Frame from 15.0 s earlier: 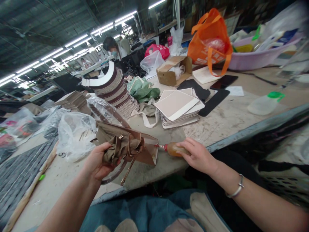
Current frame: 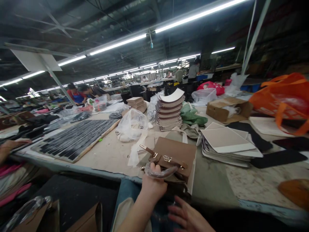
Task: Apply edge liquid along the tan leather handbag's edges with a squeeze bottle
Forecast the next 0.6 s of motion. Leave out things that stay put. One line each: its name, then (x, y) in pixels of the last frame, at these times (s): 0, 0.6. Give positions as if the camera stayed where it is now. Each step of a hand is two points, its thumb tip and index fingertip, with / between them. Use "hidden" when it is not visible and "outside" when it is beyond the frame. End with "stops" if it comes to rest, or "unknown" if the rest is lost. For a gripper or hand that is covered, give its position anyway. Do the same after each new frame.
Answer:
left hand: (163, 180)/(170, 170) (151, 200)/(153, 199)
right hand: (188, 206)/(176, 201) (174, 181)/(173, 180)

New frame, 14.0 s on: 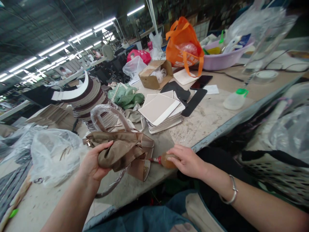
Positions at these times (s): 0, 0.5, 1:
tan leather handbag: (123, 151) (125, 148) (120, 162)
amber squeeze bottle with red nozzle: (169, 160) (170, 150) (172, 154)
left hand: (114, 145)/(116, 141) (115, 144)/(117, 139) (105, 157)/(108, 152)
right hand: (170, 156)/(168, 155) (170, 150)/(168, 148) (175, 149)/(172, 147)

